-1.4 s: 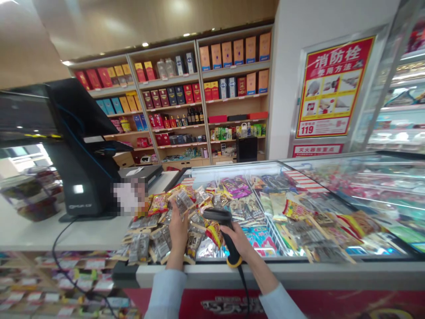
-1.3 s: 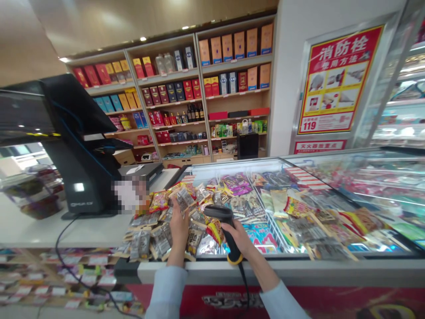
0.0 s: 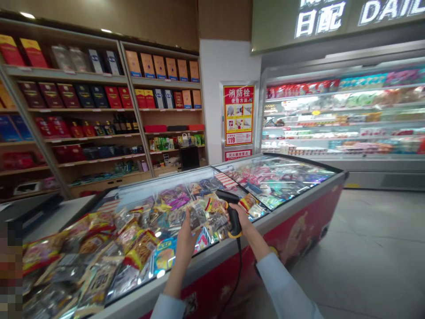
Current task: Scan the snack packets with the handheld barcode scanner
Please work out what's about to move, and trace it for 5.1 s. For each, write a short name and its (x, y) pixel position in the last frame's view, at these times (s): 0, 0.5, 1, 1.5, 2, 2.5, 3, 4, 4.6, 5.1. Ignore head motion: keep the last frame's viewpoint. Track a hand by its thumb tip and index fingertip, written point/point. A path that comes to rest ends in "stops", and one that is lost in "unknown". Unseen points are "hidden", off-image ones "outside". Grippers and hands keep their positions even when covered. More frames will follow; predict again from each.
black and yellow barcode scanner: (232, 212) (244, 205) (245, 206) (251, 206) (225, 207) (174, 228) (160, 244) stops
clear snack packet with tan edges: (193, 218) (217, 213) (219, 213) (219, 214) hidden hidden hidden hidden hidden hidden
clear snack packet with tan edges: hidden hidden hidden hidden hidden hidden (104, 256) (89, 249) (87, 253) (88, 258)
left hand: (198, 227)/(186, 208) (222, 221)/(212, 206) (222, 221)/(215, 205) (223, 221)/(215, 206) (173, 222)/(167, 209) (106, 249)/(98, 239) (120, 250)/(98, 247) (74, 259)/(78, 258) (83, 259)/(75, 251) (100, 255)/(99, 250)
right hand: (230, 204)/(228, 208) (244, 198)/(241, 205) (243, 199)/(239, 205) (251, 201)/(247, 207) (227, 201)/(220, 203) (173, 221)/(169, 227) (157, 236)/(153, 247) stops

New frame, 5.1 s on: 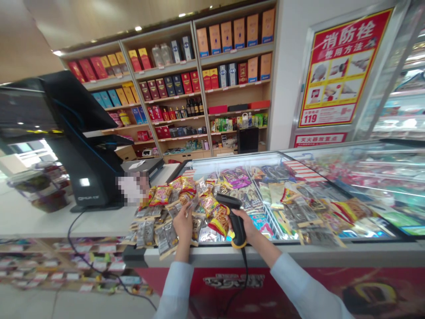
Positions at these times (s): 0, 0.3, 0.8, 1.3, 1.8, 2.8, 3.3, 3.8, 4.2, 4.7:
black and yellow barcode scanner: (235, 219) (235, 219) (235, 220) (235, 220) (267, 205) (355, 206) (356, 206) (359, 208) (359, 206) (370, 213)
clear snack packet with tan edges: (184, 206) (185, 204) (185, 201) (185, 202) (200, 196) (305, 205) (306, 207) (303, 206) (304, 207) (312, 212)
left hand: (191, 208)/(189, 204) (188, 207)/(185, 205) (188, 206)/(184, 206) (188, 206)/(184, 206) (201, 205)/(194, 200) (303, 214)/(300, 198) (311, 221)/(314, 203) (308, 219)/(311, 202) (307, 219)/(307, 201) (296, 210)/(292, 193)
right hand: (232, 210)/(229, 216) (232, 210)/(228, 215) (232, 211)/(230, 218) (232, 211)/(230, 218) (266, 197)/(261, 201) (353, 198)/(347, 205) (354, 199)/(347, 206) (356, 200)/(351, 208) (356, 201)/(350, 207) (367, 205)/(358, 205)

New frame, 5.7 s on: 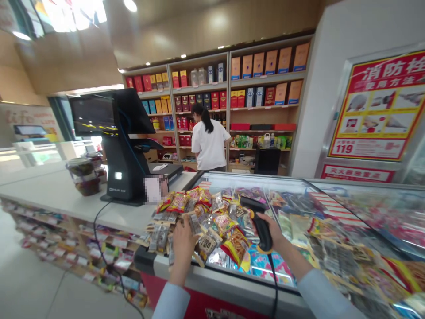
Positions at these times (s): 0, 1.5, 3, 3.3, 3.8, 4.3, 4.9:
black and yellow barcode scanner: (260, 222) (250, 231) (412, 281) (411, 279) (417, 283) outside (294, 239)
clear snack packet with tan edges: (191, 224) (199, 201) (330, 258) (331, 253) (320, 254) hidden hidden
left hand: (195, 232)/(186, 215) (204, 213)/(201, 202) (333, 289)/(336, 262) (330, 283)/(338, 260) (335, 283)/(329, 258) (294, 250)/(293, 233) (215, 227)/(217, 217)
right hand: (257, 213)/(254, 218) (245, 221)/(244, 230) (397, 268)/(394, 271) (397, 268)/(395, 273) (404, 275)/(400, 268) (418, 282)/(408, 268) (291, 232)/(285, 231)

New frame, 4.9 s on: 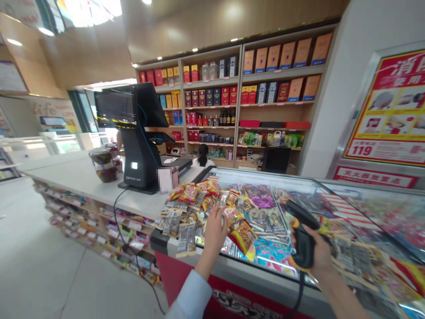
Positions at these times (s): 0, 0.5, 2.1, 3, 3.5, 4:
black and yellow barcode scanner: (303, 234) (256, 218) (260, 217) (258, 222) (258, 221) (260, 217)
left hand: (225, 218)/(226, 209) (208, 208)/(210, 200) (212, 211)/(207, 204) (200, 206)/(197, 198) (204, 205)/(203, 199) (208, 208)/(206, 196)
right hand: (300, 227)/(294, 225) (252, 210)/(249, 217) (258, 208)/(254, 215) (253, 212)/(251, 222) (254, 212)/(250, 221) (258, 208)/(254, 215)

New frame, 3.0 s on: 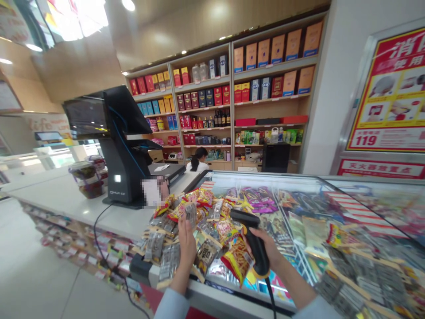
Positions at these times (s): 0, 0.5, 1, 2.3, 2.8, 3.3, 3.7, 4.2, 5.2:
black and yellow barcode scanner: (254, 240) (254, 239) (257, 234) outside outside outside outside (295, 234) (259, 234)
clear snack packet with tan edges: (190, 214) (195, 214) (194, 216) (356, 298) (358, 279) (357, 288) (361, 300) hidden hidden
left hand: (187, 222)/(185, 212) (192, 221)/(192, 212) (194, 226)/(193, 211) outside/(366, 295) (373, 302)/(363, 274) (366, 295)/(355, 267) (298, 252)/(293, 234) (209, 212)/(206, 206) (219, 219)/(217, 201)
right hand: (248, 227)/(246, 240) (249, 227)/(246, 238) (254, 222)/(249, 231) outside outside outside outside (292, 224)/(281, 223) (254, 223)/(249, 229)

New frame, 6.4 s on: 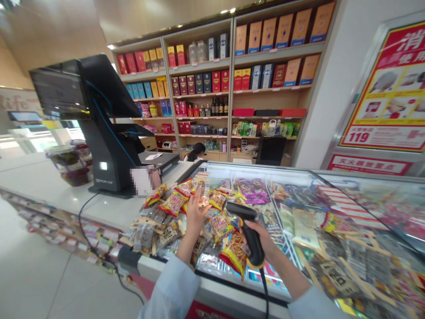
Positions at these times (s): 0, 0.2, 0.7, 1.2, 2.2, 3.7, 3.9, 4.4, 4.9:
black and yellow barcode scanner: (250, 231) (249, 231) (250, 232) (250, 228) outside outside outside outside (270, 231)
small clear snack packet: (203, 194) (202, 194) (201, 192) (203, 189) (339, 264) (349, 264) (348, 262) (335, 267) hidden
left hand: (208, 204)/(201, 187) (208, 204)/(202, 188) (205, 203)/(197, 186) (207, 202)/(201, 185) (348, 294)/(344, 255) (353, 291)/(348, 262) (349, 288)/(347, 264) (276, 233)/(273, 207) (181, 206)/(176, 190)
right hand: (245, 220)/(243, 230) (244, 221)/(242, 231) (245, 220)/(243, 231) (246, 216)/(242, 225) outside outside outside outside/(421, 278) (267, 222)/(259, 223)

